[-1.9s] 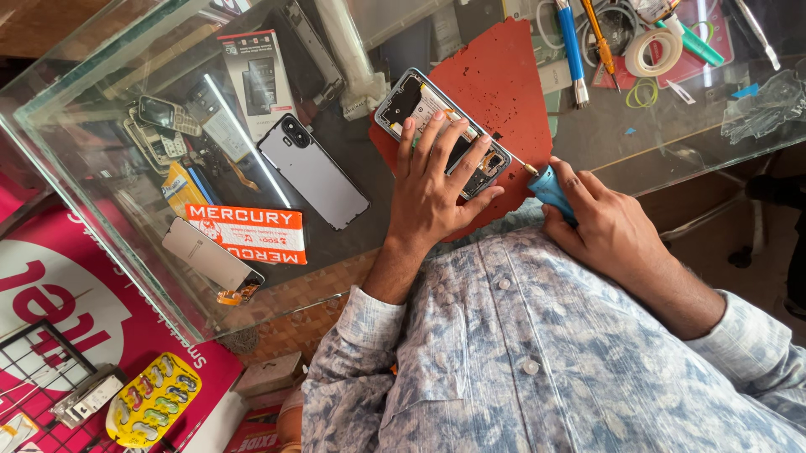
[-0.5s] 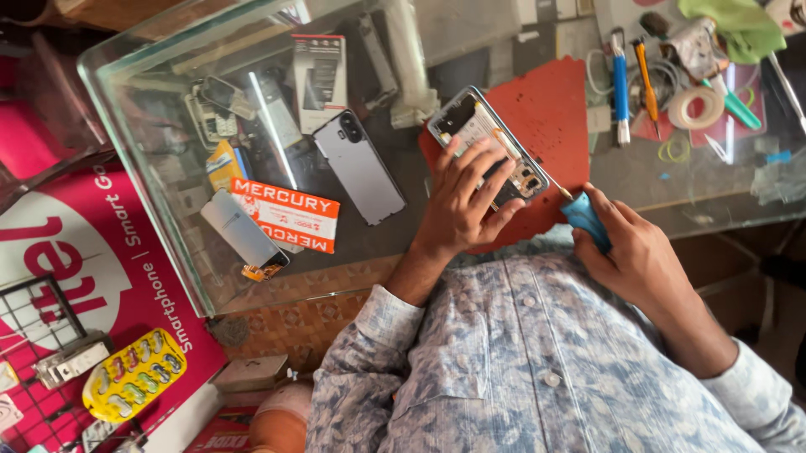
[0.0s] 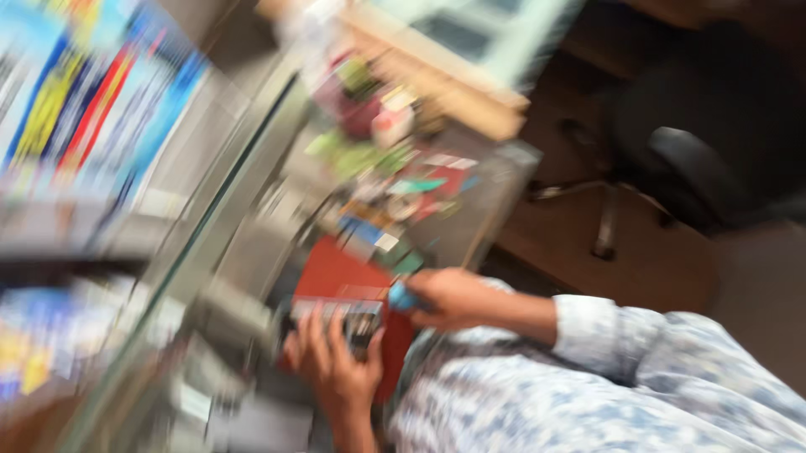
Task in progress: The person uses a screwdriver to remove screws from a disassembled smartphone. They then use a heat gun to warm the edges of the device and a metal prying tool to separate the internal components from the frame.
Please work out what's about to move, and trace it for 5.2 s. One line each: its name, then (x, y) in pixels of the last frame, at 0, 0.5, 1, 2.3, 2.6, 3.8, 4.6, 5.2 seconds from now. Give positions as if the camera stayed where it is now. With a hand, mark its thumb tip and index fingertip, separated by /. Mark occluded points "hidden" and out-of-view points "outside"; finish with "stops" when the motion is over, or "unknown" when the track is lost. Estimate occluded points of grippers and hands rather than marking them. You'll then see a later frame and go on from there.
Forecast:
blue cylindrical electric tool with metal tip: (404, 296) (418, 305) (648, 226) (419, 303) (419, 301) (397, 238) stops
thin metal prying tool: (448, 151) (448, 151) (448, 151) (448, 151) (448, 151) (448, 151) (448, 151) (397, 279)
opened smartphone with exposed internals: (338, 327) (336, 339) (330, 337) (334, 309) (332, 308) (341, 306) (346, 305) (353, 308)
left hand: (380, 332)/(336, 314) (393, 341)/(351, 320) (386, 346)/(345, 324) (385, 319)/(367, 306) (385, 318)/(368, 305) (394, 316)/(376, 304) (401, 317)/(381, 304) (407, 319)/(387, 306)
right hand: (415, 320)/(407, 293) (426, 327)/(406, 293) (723, 221)/(659, 178) (428, 317)/(403, 277) (429, 317)/(403, 276) (433, 208)/(425, 194) (530, 130)/(531, 125) (433, 278)/(440, 269)

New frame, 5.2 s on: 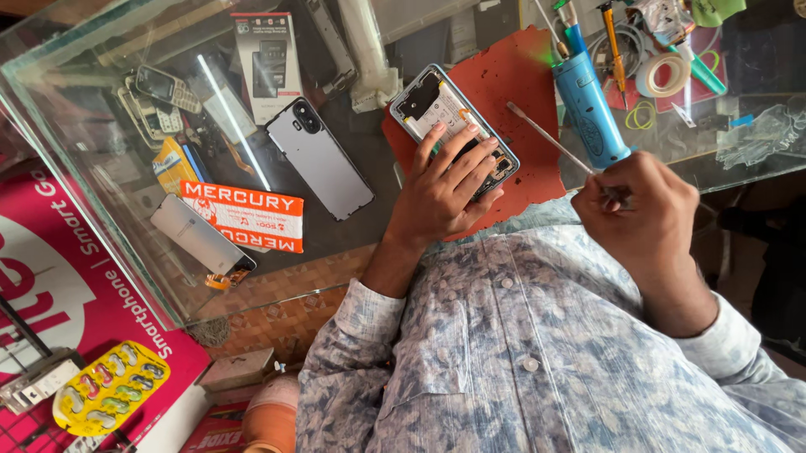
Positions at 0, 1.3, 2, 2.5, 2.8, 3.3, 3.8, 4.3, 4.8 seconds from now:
opened smartphone with exposed internals: (453, 133) (454, 120) (454, 122) (453, 122) (453, 120) (453, 120) (451, 122) (446, 119) (457, 115)
right hand: (583, 175)/(609, 174) (538, 205)/(527, 150) (536, 211)/(524, 152) (535, 214)/(523, 150) (532, 212)/(523, 150) (531, 212)/(519, 150) (532, 215)/(520, 151) (528, 211)/(516, 148) (510, 210)/(513, 139)

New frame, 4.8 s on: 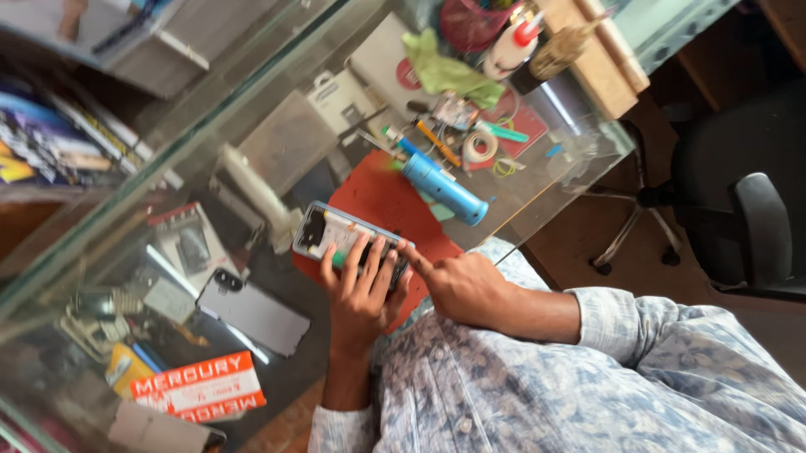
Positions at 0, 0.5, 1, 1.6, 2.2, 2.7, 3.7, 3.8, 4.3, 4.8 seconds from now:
opened smartphone with exposed internals: (353, 244) (352, 249) (337, 250) stops
left hand: (407, 271)/(391, 251) (405, 270)/(388, 252) (392, 272)/(376, 255) (391, 274)/(374, 257) (391, 276)/(376, 258) (393, 278)/(378, 260) (391, 281)/(376, 261) stops
right hand: (440, 290)/(411, 238) (438, 284)/(405, 236) (426, 277)/(389, 235) (424, 277)/(384, 239) (430, 279)/(389, 242) (421, 281)/(385, 243) stops

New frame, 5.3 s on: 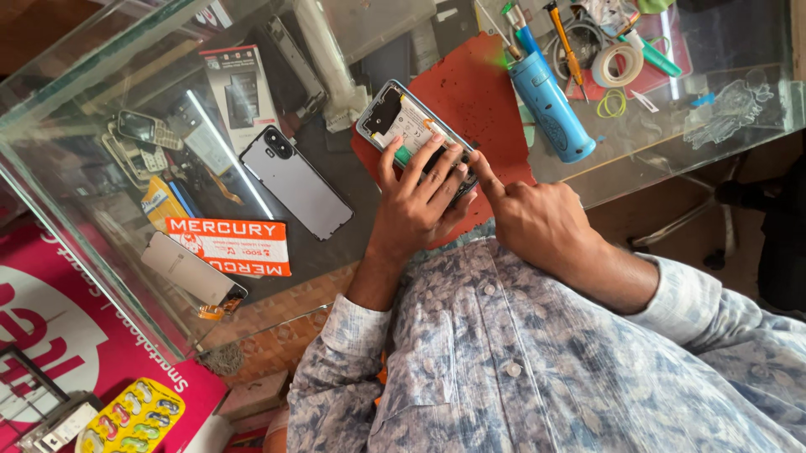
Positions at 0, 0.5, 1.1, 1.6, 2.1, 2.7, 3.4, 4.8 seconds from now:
opened smartphone with exposed internals: (418, 140) (414, 134) (421, 140) (426, 138) (423, 133) (417, 127) (418, 135) (396, 155)
left hand: (468, 190)/(459, 165) (460, 188)/(450, 163) (461, 188)/(453, 156) (466, 186)/(459, 153) (462, 184)/(455, 150) (460, 179)/(453, 148) (459, 182)/(454, 152) (448, 201)/(434, 175)
right hand: (503, 210)/(477, 147) (486, 203)/(466, 142) (473, 204)/(468, 145) (477, 209)/(471, 149) (475, 202)/(472, 141) (472, 203)/(466, 138) (468, 208)/(462, 139) (484, 217)/(459, 162)

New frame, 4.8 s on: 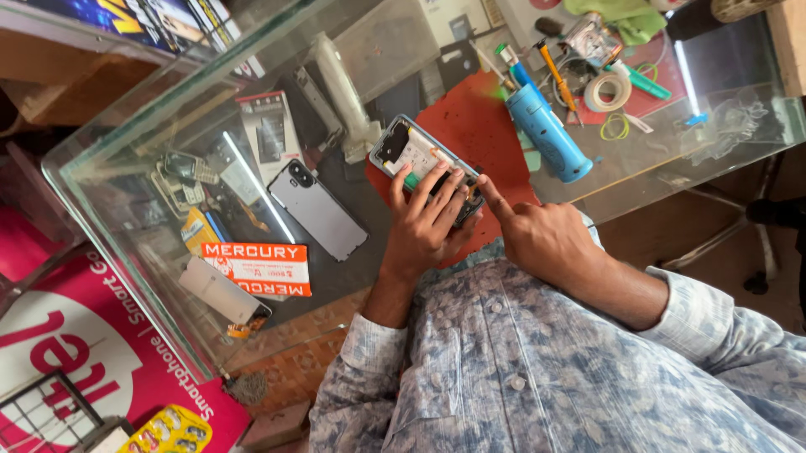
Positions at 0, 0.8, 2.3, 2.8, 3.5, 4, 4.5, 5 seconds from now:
opened smartphone with exposed internals: (427, 170) (432, 174) (430, 191) (435, 189) (445, 176) stops
left hand: (477, 212)/(462, 188) (454, 190)/(449, 180) (467, 204)/(462, 199) (428, 187)/(415, 194) (486, 214)/(479, 181) stops
right hand: (513, 229)/(486, 176) (531, 239)/(504, 190) (536, 248)/(498, 213) (535, 251)/(503, 208) (535, 240)/(510, 193) stops

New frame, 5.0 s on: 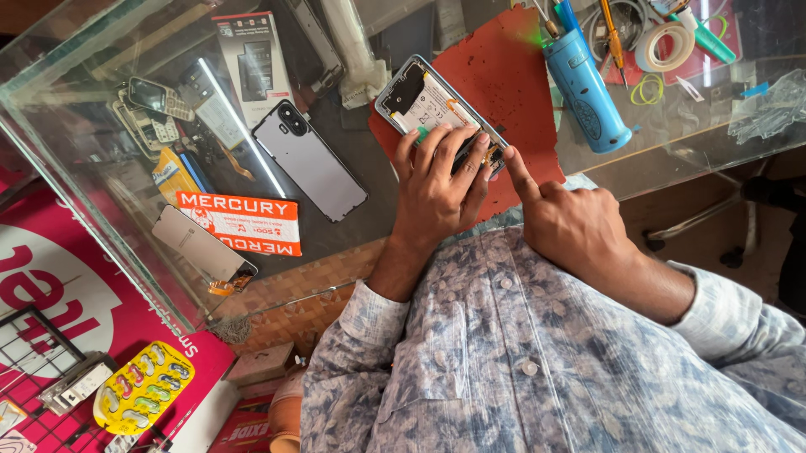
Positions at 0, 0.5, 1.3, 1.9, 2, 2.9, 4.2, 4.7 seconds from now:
opened smartphone with exposed internals: (442, 120) (440, 117) (439, 117) (436, 116) (438, 119) (434, 119) (436, 139) (431, 144)
left hand: (486, 167)/(483, 135) (484, 165)/(480, 133) (484, 164)/(477, 133) (480, 163)/(476, 134) (478, 164)/(475, 135) (473, 157)/(471, 134) (470, 132)/(454, 129) (469, 126)/(462, 136)
right hand: (533, 205)/(511, 145) (533, 203)/(509, 142) (532, 206)/(510, 148) (530, 204)/(507, 143) (529, 203)/(506, 142) (523, 190)/(505, 130) (569, 181)/(551, 131) (561, 184)/(541, 136)

